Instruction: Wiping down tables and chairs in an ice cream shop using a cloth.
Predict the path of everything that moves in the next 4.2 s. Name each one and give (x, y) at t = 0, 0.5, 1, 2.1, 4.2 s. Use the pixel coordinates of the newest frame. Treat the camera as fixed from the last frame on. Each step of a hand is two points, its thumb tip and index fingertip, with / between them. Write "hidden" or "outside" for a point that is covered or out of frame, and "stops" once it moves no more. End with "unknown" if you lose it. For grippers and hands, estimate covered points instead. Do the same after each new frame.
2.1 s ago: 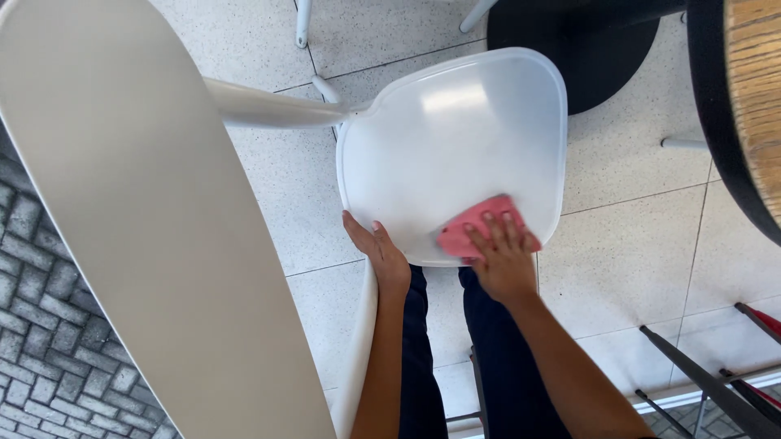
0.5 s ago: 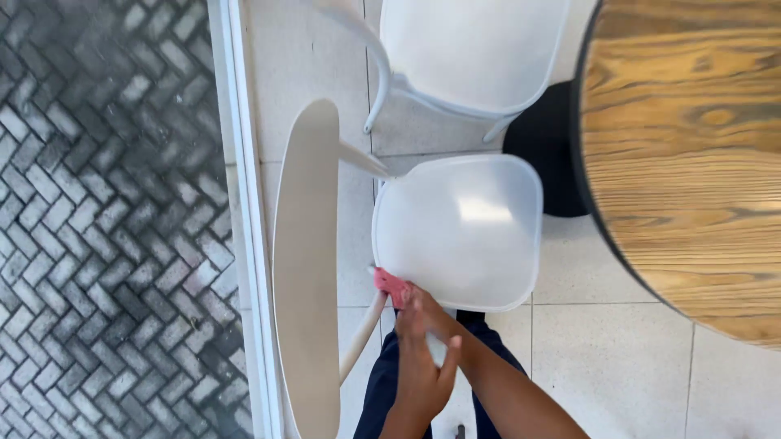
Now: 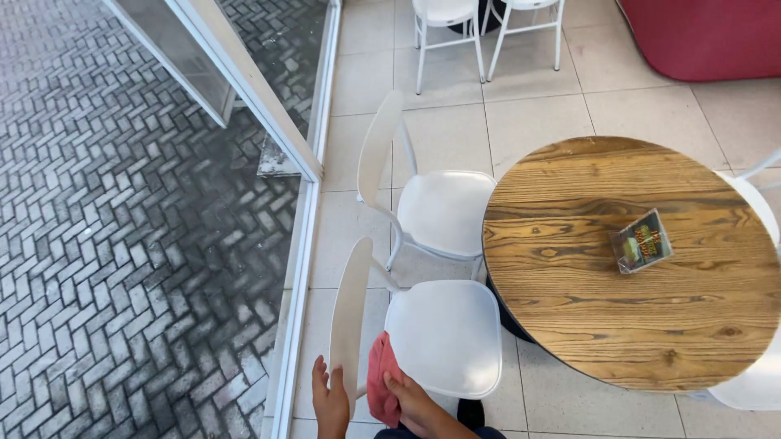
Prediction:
pink cleaning cloth: (383, 378) (346, 356) (361, 249) (342, 268) (360, 246)
left hand: (336, 368)/(322, 357) (316, 348)/(333, 355) (318, 316)/(330, 346) (312, 278)/(328, 288) (310, 264)/(336, 290)
right hand: (388, 370)/(378, 372) (338, 373)/(343, 353) (345, 260)/(366, 248) (331, 284)/(349, 263) (353, 251)/(377, 239)

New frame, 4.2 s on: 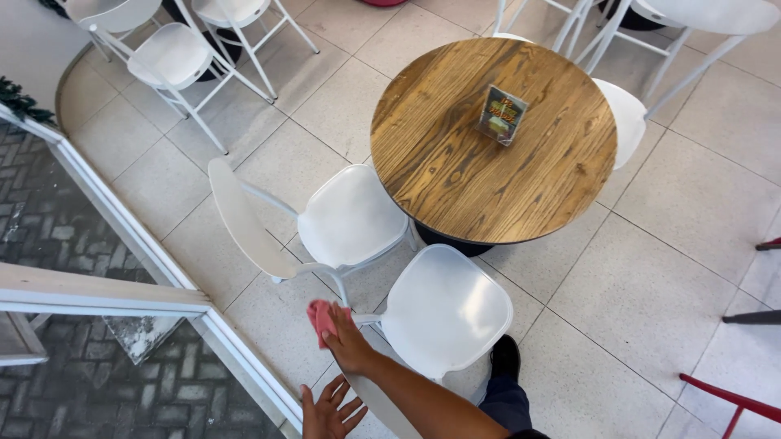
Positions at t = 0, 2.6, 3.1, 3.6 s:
pink cleaning cloth: (326, 321) (367, 372) (382, 389) (374, 396)
right hand: (326, 332)/(333, 301) (342, 377)/(344, 360) (337, 403)/(339, 366) (367, 401)/(365, 368)

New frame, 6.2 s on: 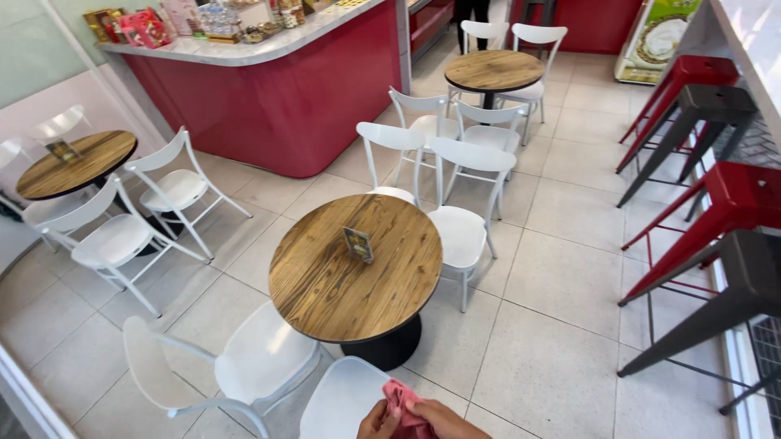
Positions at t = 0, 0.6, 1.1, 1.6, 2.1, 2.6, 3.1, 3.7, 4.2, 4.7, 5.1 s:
pink cleaning cloth: (405, 410) (516, 343) (509, 243) (509, 201) (488, 157) (474, 211) (453, 220) (426, 220) (461, 210) (460, 238) (437, 212)
left hand: (396, 413)/(403, 405) (505, 320)/(505, 318) (498, 232)/(496, 234) (499, 195)/(496, 195) (466, 188)/(461, 190) (476, 253)/(472, 255) (465, 253)/(446, 260) (454, 249)/(448, 258) stops
right hand: (411, 403)/(396, 415) (535, 317)/(512, 318) (522, 227)/(511, 235) (524, 187)/(516, 190) (492, 148)/(484, 156) (475, 204)/(471, 207) (459, 225)/(451, 219) (426, 226)/(421, 219) (462, 218)/(456, 208) (464, 244)/(454, 242) (440, 218)/(435, 210)

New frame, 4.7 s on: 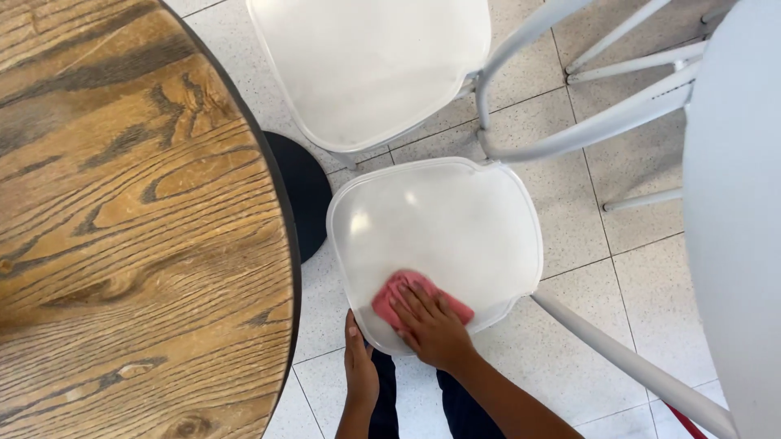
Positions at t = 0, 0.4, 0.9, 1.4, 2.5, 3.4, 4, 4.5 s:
pink cleaning cloth: (412, 301) (449, 189) (433, 298) (351, 245) (447, 296) (489, 267) (397, 316) (409, 201)
left hand: (352, 330)/(352, 309) (351, 333)/(353, 310) (348, 330)/(349, 310) (340, 327)/(353, 306) (348, 325)/(351, 309) (348, 327)/(352, 310) (336, 328)/(350, 312) (351, 323)/(352, 309)
right hand: (398, 332)/(394, 298) (432, 212)/(451, 176) (434, 322)/(435, 289) (346, 271)/(349, 236) (451, 318)/(451, 287) (483, 288)/(496, 257) (413, 351)/(402, 313) (397, 227)/(415, 193)

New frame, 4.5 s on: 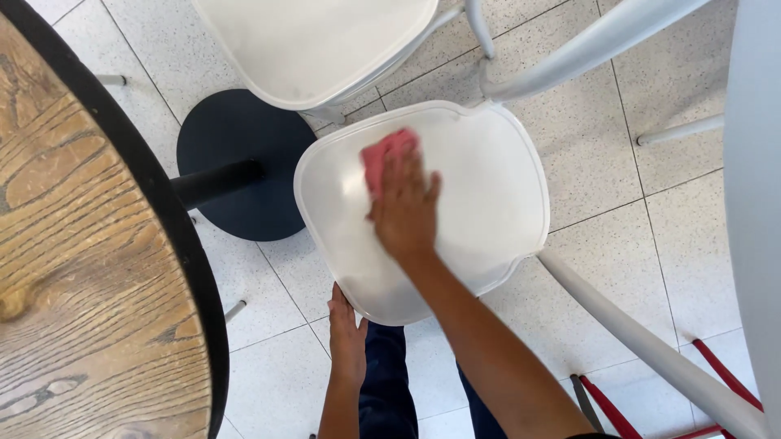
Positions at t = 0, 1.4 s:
pink cleaning cloth: (389, 162) (405, 368)
left hand: (331, 301)/(340, 282) (367, 337)/(392, 332)
right hand: (378, 193)/(395, 152) (411, 357)/(395, 343)

